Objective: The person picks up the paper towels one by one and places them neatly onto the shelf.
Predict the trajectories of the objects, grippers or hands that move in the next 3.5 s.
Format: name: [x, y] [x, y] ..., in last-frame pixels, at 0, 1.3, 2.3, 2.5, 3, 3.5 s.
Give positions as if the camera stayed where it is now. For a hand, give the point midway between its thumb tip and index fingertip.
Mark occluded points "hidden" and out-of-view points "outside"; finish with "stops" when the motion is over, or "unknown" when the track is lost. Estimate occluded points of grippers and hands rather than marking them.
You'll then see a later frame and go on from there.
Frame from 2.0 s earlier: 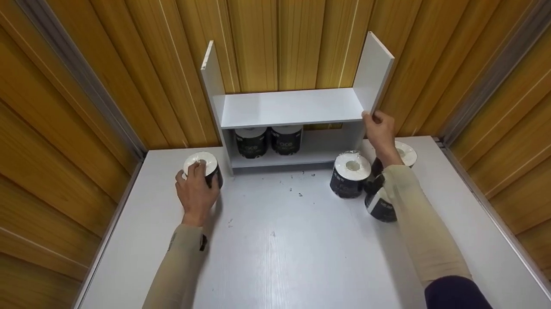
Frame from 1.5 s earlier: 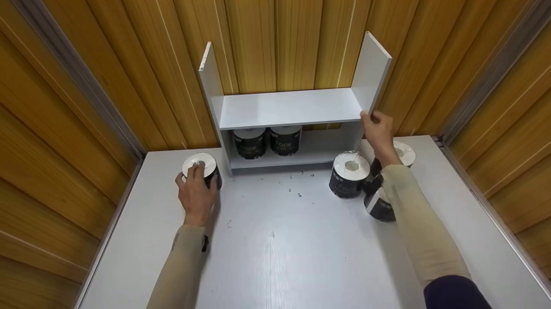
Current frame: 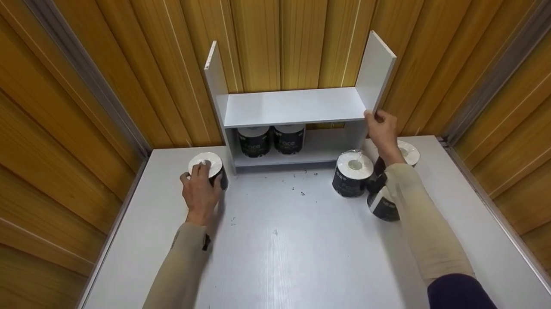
paper roll in black wrapper: [208, 173] [216, 174] [231, 172] [235, 172] [248, 170] [259, 169]
left hand: [218, 171] [228, 174] [243, 174] [248, 173] [259, 172] [271, 172]

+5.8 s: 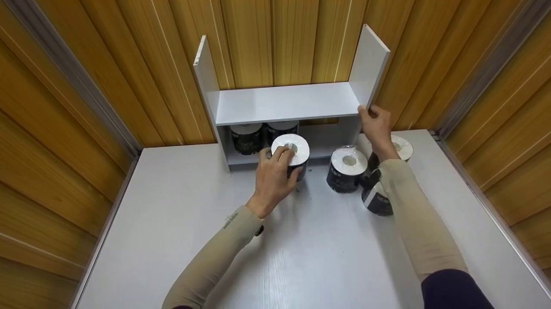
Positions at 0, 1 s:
paper roll in black wrapper: [290, 157] [301, 153]
left hand: [303, 162] [314, 157]

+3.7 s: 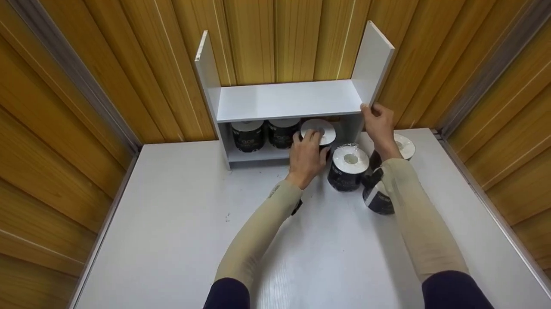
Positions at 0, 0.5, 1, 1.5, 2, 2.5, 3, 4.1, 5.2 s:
paper roll in black wrapper: [317, 140] [318, 139] [319, 137] [319, 136] [320, 136] [320, 136] [320, 135] [323, 131] [324, 130]
left hand: [330, 142] [332, 140] [332, 138] [333, 137] [335, 144] [337, 151] [337, 152] [342, 142] [346, 148]

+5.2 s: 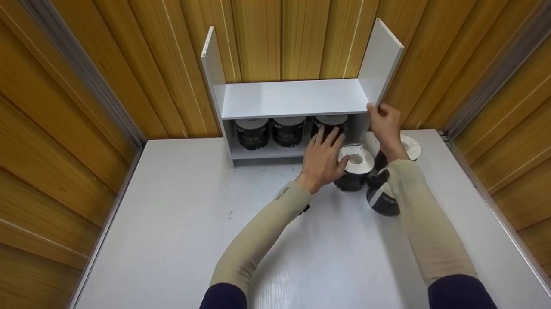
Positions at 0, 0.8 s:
left hand: [351, 148] [331, 160]

